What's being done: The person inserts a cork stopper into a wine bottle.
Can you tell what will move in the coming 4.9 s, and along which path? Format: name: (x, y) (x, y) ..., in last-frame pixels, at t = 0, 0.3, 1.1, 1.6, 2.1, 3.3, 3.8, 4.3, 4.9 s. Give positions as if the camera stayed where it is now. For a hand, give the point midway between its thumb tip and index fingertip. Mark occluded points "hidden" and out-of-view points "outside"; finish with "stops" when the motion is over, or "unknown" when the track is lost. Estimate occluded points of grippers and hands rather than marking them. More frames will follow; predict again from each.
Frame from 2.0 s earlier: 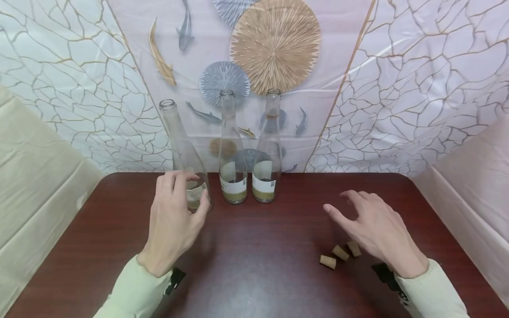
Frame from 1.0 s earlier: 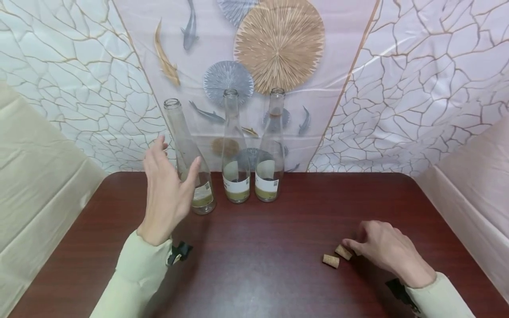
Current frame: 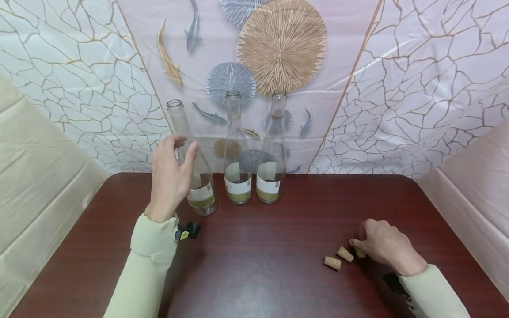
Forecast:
clear glass wine bottle: (192, 163) (192, 164) (191, 164) (192, 164) (194, 167) (218, 178) (236, 186) (251, 194) (270, 206)
cork stopper: (360, 252) (360, 251) (353, 237) (340, 222) (330, 208) (307, 187) (299, 181) (299, 171) (304, 160)
left hand: (196, 142) (196, 141) (205, 157) (202, 162) (206, 167) (232, 180) (249, 190) (264, 200) (281, 211)
right hand: (361, 245) (362, 244) (352, 233) (339, 217) (330, 202) (310, 186) (302, 181) (304, 171) (314, 153)

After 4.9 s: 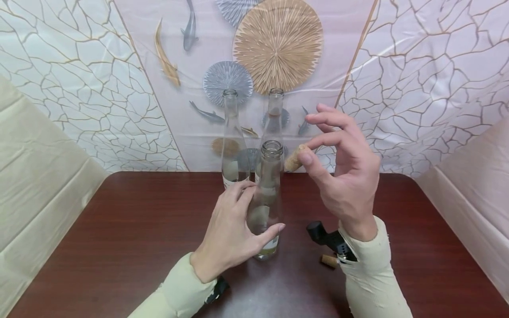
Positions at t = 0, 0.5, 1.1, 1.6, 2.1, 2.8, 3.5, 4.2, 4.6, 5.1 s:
cork stopper: (297, 158) (298, 146) (289, 145) (289, 144) (283, 145) (284, 144) (284, 144) (283, 146) (277, 144) (266, 139)
right hand: (308, 152) (312, 142) (301, 140) (301, 140) (287, 140) (284, 142) (286, 143) (287, 140) (293, 146) (295, 162)

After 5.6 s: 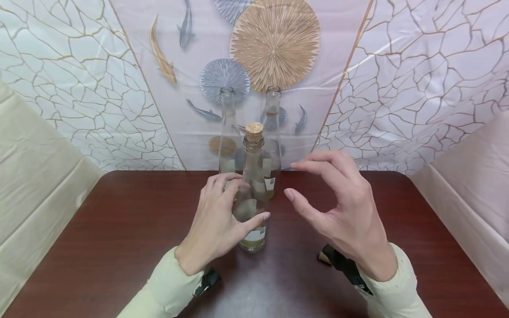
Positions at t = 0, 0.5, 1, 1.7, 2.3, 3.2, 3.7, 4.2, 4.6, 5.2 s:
clear glass wine bottle: (252, 196) (242, 190) (231, 183) (214, 175) (203, 169) (192, 157) (189, 152) stops
cork stopper: (254, 133) (238, 126) (222, 118) (200, 110) (187, 104) (172, 91) (169, 87) stops
cork stopper: (324, 257) (324, 257) (324, 257) (324, 257) (324, 257) (328, 254) (327, 251) (321, 246) stops
left hand: (264, 203) (254, 196) (244, 188) (227, 179) (216, 171) (203, 159) (201, 152) (189, 141) (213, 147) (231, 147)
right hand: (295, 179) (301, 193) (307, 216) (322, 247) (337, 266) (338, 258) (337, 252) (326, 247) (324, 243) (322, 243)

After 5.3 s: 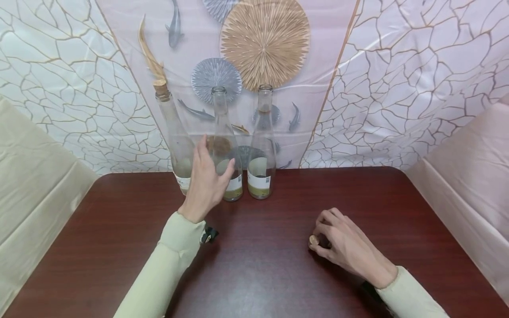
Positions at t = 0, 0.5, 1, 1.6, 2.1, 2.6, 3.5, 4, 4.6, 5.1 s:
clear glass wine bottle: (226, 148) (226, 149) (229, 150) (231, 156) (234, 161) (236, 168) (248, 189) (258, 198) (266, 207) (271, 209)
cork stopper: (313, 240) (314, 241) (312, 236) (315, 220) (316, 207) (314, 192) (302, 172) (299, 159) (293, 146) (297, 141)
left hand: (226, 147) (234, 146) (236, 147) (239, 153) (242, 159) (245, 166) (255, 192) (268, 201) (275, 205) (280, 213)
right hand: (318, 240) (319, 241) (318, 238) (323, 223) (325, 209) (324, 194) (313, 172) (314, 160) (307, 142) (308, 139)

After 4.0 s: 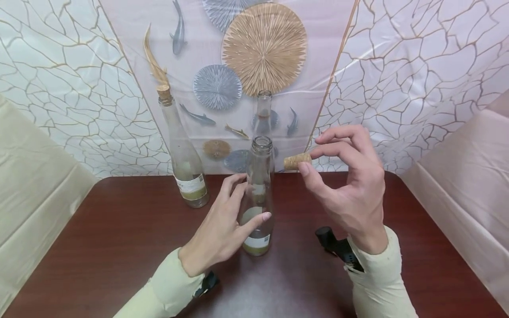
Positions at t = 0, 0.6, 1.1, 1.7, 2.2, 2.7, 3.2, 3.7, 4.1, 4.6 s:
clear glass wine bottle: (258, 200) (265, 208) (270, 210) stops
cork stopper: (297, 161) (292, 148) (295, 144) (288, 147) (290, 146) (282, 144) (284, 145) (284, 146) stops
left hand: (267, 203) (274, 206) (279, 214) (280, 216) (281, 215) (283, 216) (282, 216) (282, 216) stops
right hand: (312, 162) (305, 144) (306, 141) (299, 144) (299, 143) (288, 143) (289, 141) (290, 144) (287, 143) (310, 152)

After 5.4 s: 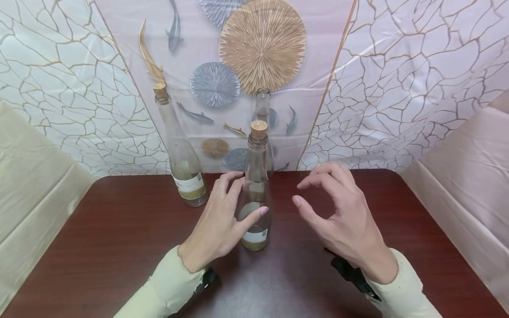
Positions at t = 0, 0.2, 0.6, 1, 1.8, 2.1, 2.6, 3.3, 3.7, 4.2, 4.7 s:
clear glass wine bottle: (255, 193) (252, 191) (242, 184) (235, 176) (233, 159) (229, 155) (226, 152) (230, 146) stops
clear glass wine bottle: (262, 111) (262, 111) (262, 111) (262, 111) (262, 111) (262, 111) (262, 111) (262, 111) (262, 111) (262, 111) (269, 151)
cork stopper: (258, 130) (255, 126) (246, 119) (235, 111) (226, 96) (222, 92) (219, 88) stops
cork stopper: (331, 248) (331, 248) (331, 248) (331, 248) (331, 248) (332, 244) (333, 242) (330, 242) (326, 236) (320, 232) (320, 229)
left hand: (263, 198) (261, 194) (253, 185) (247, 177) (239, 160) (235, 154) (233, 147) (249, 142) (264, 142) (266, 141) (272, 143)
right hand: (301, 195) (307, 203) (317, 219) (329, 230) (334, 250) (333, 246) (334, 242) (334, 241) (332, 236) (326, 234) (324, 230)

